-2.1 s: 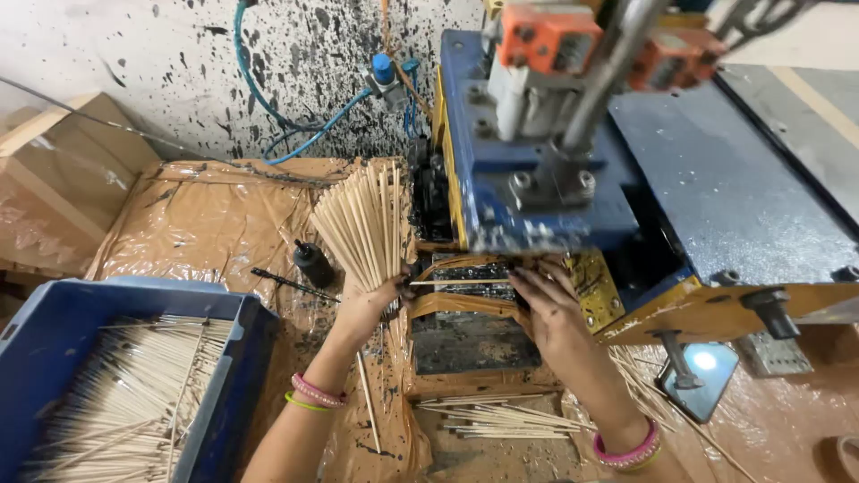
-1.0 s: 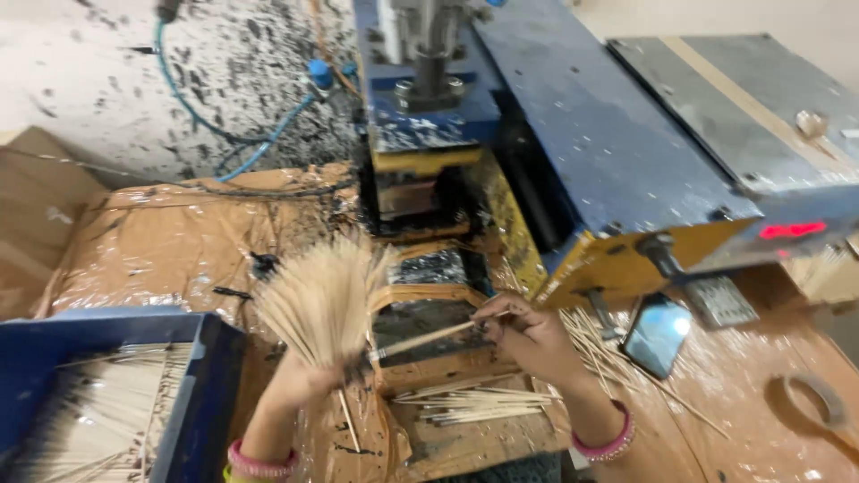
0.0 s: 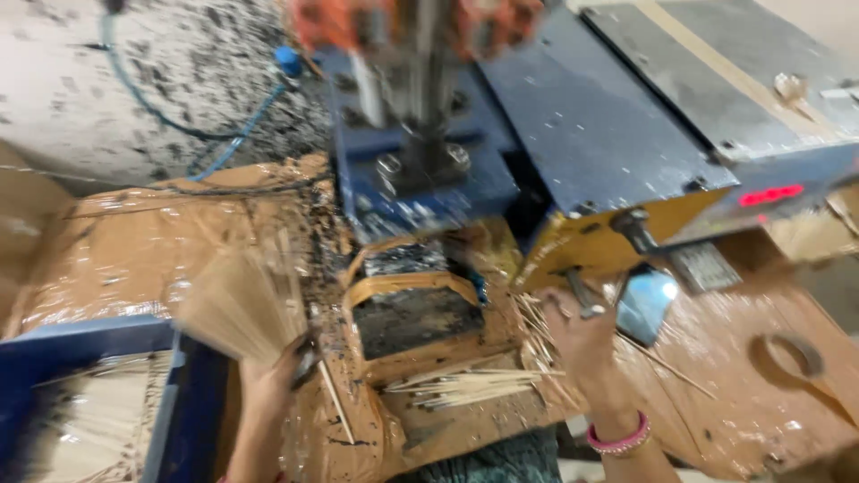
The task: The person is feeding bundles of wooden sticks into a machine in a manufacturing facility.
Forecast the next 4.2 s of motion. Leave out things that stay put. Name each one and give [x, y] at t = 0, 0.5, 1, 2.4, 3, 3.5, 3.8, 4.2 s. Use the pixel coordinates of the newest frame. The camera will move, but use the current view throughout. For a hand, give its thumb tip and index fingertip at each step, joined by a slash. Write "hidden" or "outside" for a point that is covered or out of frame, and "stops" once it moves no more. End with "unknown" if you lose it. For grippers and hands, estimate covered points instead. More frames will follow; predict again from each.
bundle of wooden sticks: [248, 311] [335, 319] [290, 236] [285, 236] [251, 289] [372, 345] [251, 249] [292, 233]
single wooden stick: hidden [428, 333] [392, 264] hidden hidden hidden hidden hidden
single wooden stick: hidden hidden hidden [393, 263] [465, 273] hidden hidden hidden
single wooden stick: hidden hidden hidden hidden hidden [434, 346] [375, 276] [365, 271]
left hand: [298, 343]/[295, 323] [351, 369]/[355, 333] [334, 275]/[336, 262] [330, 275]/[330, 256] [297, 330]/[292, 302] [375, 392]/[368, 350] [306, 290]/[307, 275] [335, 270]/[335, 254]
right hand: [541, 307]/[539, 305] [477, 319]/[468, 308] [471, 275]/[452, 255] [464, 267]/[435, 245] [519, 300]/[513, 284] [473, 338]/[463, 323] [442, 282]/[426, 269] [471, 284]/[466, 274]

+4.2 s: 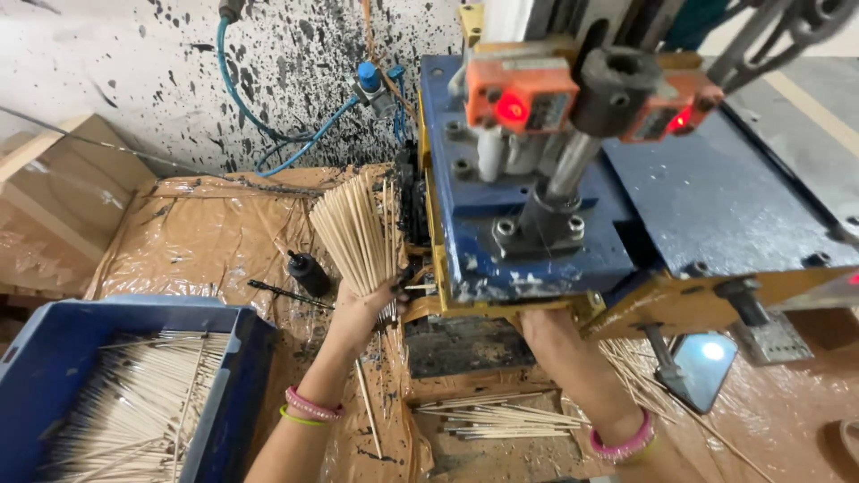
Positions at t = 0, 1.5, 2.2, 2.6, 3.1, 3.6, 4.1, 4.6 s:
bundle of wooden sticks: [360, 241] [359, 242] [386, 359] [343, 277] [346, 249] [288, 321] [342, 280] [368, 244]
single wooden stick: hidden hidden hidden [436, 332] [421, 288] hidden hidden hidden
single wooden stick: hidden hidden hidden hidden hidden hidden [452, 326] [430, 287]
left hand: [395, 283]/[397, 267] [392, 283]/[394, 271] [399, 403]/[406, 386] [372, 332]/[372, 305] [387, 287]/[389, 277] [335, 361]/[329, 337] [374, 332]/[382, 316] [401, 283]/[401, 274]
right hand: [526, 316]/[521, 304] [522, 315]/[517, 305] [585, 388]/[578, 350] [505, 339]/[494, 324] [536, 313]/[523, 300] [653, 362]/[655, 343] [520, 323]/[507, 309] [537, 315]/[534, 320]

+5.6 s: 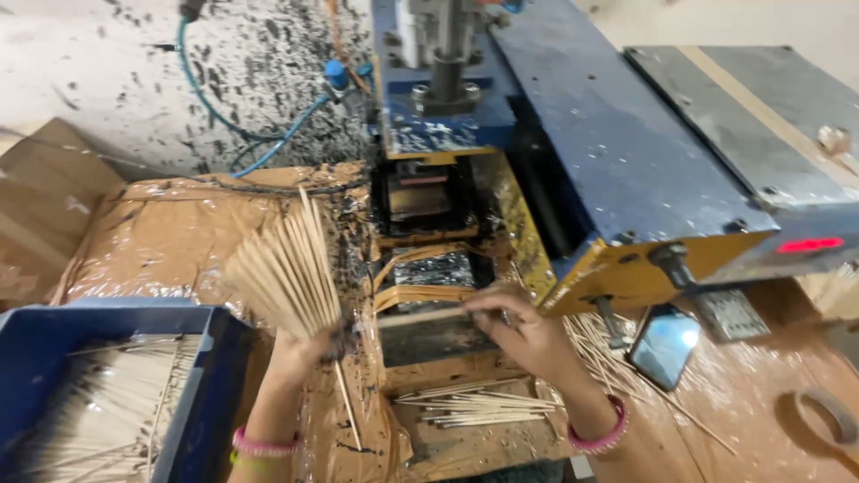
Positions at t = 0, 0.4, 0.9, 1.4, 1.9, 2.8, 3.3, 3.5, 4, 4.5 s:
bundle of wooden sticks: [293, 279] [326, 238] [271, 283] [413, 382] [339, 238] [388, 360] [309, 240] [321, 241] [264, 301] [338, 302]
single wooden stick: [423, 317] [404, 278] hidden hidden hidden hidden hidden hidden hidden hidden
single wooden stick: hidden hidden hidden [490, 345] [410, 275] hidden hidden hidden hidden hidden
single wooden stick: hidden hidden hidden hidden hidden hidden [408, 275] [392, 280] [489, 272] hidden
left hand: [336, 328]/[342, 313] [364, 280]/[365, 267] [306, 308]/[302, 297] [385, 415]/[390, 397] [360, 279]/[365, 270] [378, 396]/[383, 378] [347, 282]/[353, 268] [360, 280]/[362, 262] [311, 344]/[307, 327] [350, 353]/[356, 325]
right hand: [477, 322]/[469, 308] [499, 293]/[488, 282] [559, 329]/[555, 319] [511, 354]/[496, 330] [497, 288]/[480, 279] [531, 362]/[521, 365] [476, 290]/[450, 260] [502, 299]/[493, 306] [564, 330]/[561, 312] [487, 324]/[478, 316]

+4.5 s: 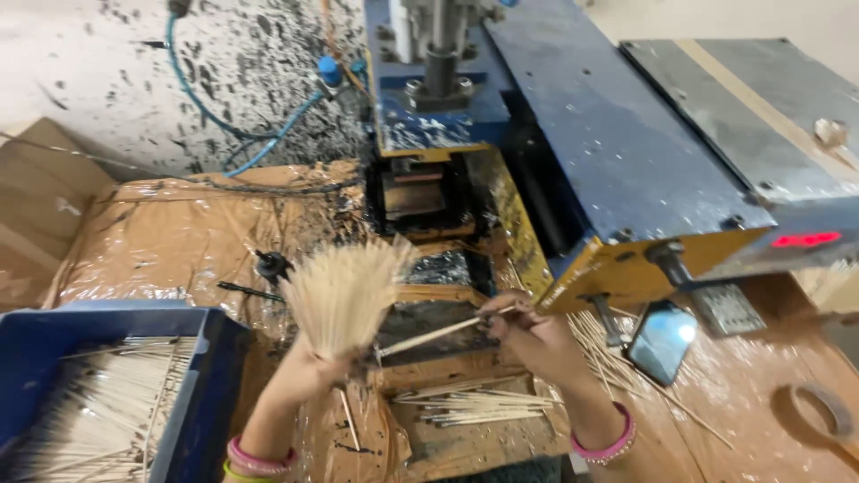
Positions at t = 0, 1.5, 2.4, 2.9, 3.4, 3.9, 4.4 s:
bundle of wooden sticks: [342, 302] [338, 342] [299, 277] [394, 362] [319, 243] [288, 280] [404, 367]
single wooden stick: hidden [436, 345] [432, 285] hidden hidden hidden hidden
single wooden stick: hidden hidden hidden [449, 373] [420, 278] [428, 287] hidden
left hand: [356, 353]/[361, 325] [365, 384]/[371, 349] [335, 321]/[337, 306] [387, 402]/[385, 363] [360, 282]/[362, 270] [335, 321]/[332, 301] [400, 399]/[397, 362]
right hand: [493, 322]/[484, 314] [490, 336]/[482, 322] [539, 295]/[520, 270] [496, 361]/[482, 334] [491, 287]/[468, 266] [504, 300]/[493, 286] [500, 371]/[488, 341]

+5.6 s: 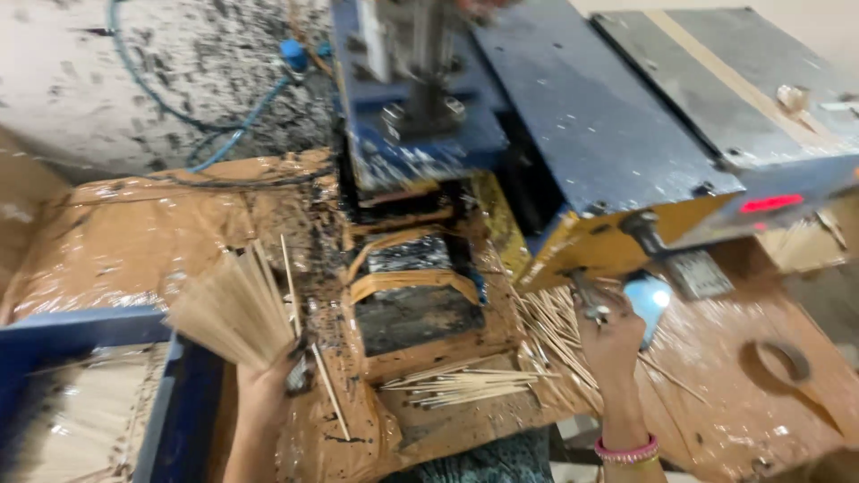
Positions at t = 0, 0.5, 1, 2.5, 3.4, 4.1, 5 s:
bundle of wooden sticks: [242, 315] [286, 275] [297, 224] [290, 233] [316, 307] [294, 231] [278, 273]
single wooden stick: hidden [396, 307] [379, 260] hidden hidden hidden hidden
single wooden stick: hidden hidden hidden hidden [412, 325] [369, 265] hidden
left hand: [295, 348]/[291, 331] [323, 320]/[324, 294] [334, 266]/[340, 249] [336, 265]/[342, 255] [343, 354]/[348, 315] [334, 266]/[341, 255] [318, 311]/[315, 288]
right hand: [580, 301]/[588, 289] [464, 302]/[448, 287] [475, 276]/[470, 270] [465, 272]/[449, 258] [470, 317]/[458, 303] [474, 268]/[469, 266] [453, 293]/[439, 282]

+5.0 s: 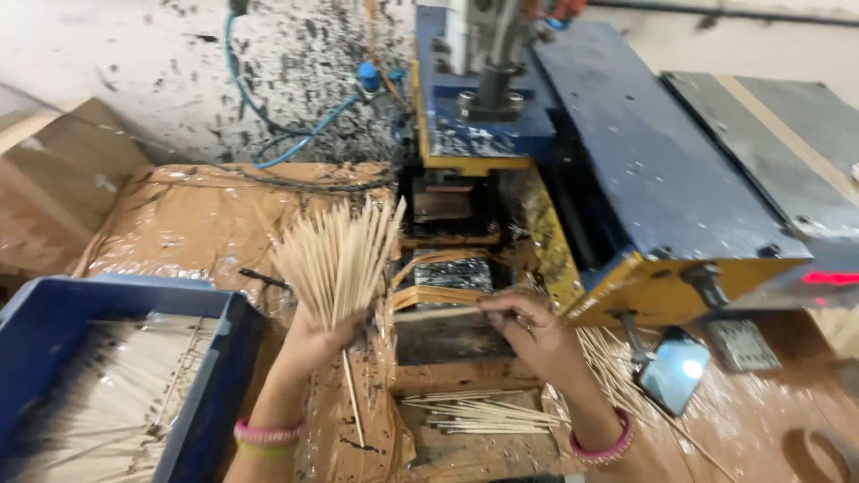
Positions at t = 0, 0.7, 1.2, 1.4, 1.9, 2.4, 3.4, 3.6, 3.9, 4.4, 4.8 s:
bundle of wooden sticks: [333, 268] [341, 209] [372, 297] [390, 296] [322, 221] [295, 234] [315, 219] [318, 220] [298, 234] [396, 351] [284, 208]
single wooden stick: [436, 314] [407, 242] hidden hidden hidden hidden hidden hidden hidden hidden hidden
single wooden stick: hidden hidden hidden [456, 316] [412, 265] [409, 262] hidden hidden hidden hidden hidden
single wooden stick: hidden hidden hidden hidden hidden hidden [410, 259] [382, 263] [406, 260] hidden hidden
left hand: [363, 311]/[363, 289] [362, 252]/[366, 240] [370, 349]/[371, 338] [363, 347]/[368, 327] [350, 262]/[358, 254] [333, 275]/[337, 269] [348, 256]/[354, 249] [356, 258]/[361, 251] [338, 274]/[337, 258] [360, 374]/[369, 357] [323, 250]/[329, 243]
right hand: [495, 315]/[484, 302] [461, 227]/[449, 212] [485, 228]/[475, 222] [502, 277]/[493, 270] [475, 285]/[459, 256] [492, 293]/[482, 273] [475, 278]/[453, 250] [480, 287]/[470, 266] [481, 281]/[469, 266] [485, 360]/[475, 336] [455, 272]/[431, 244]

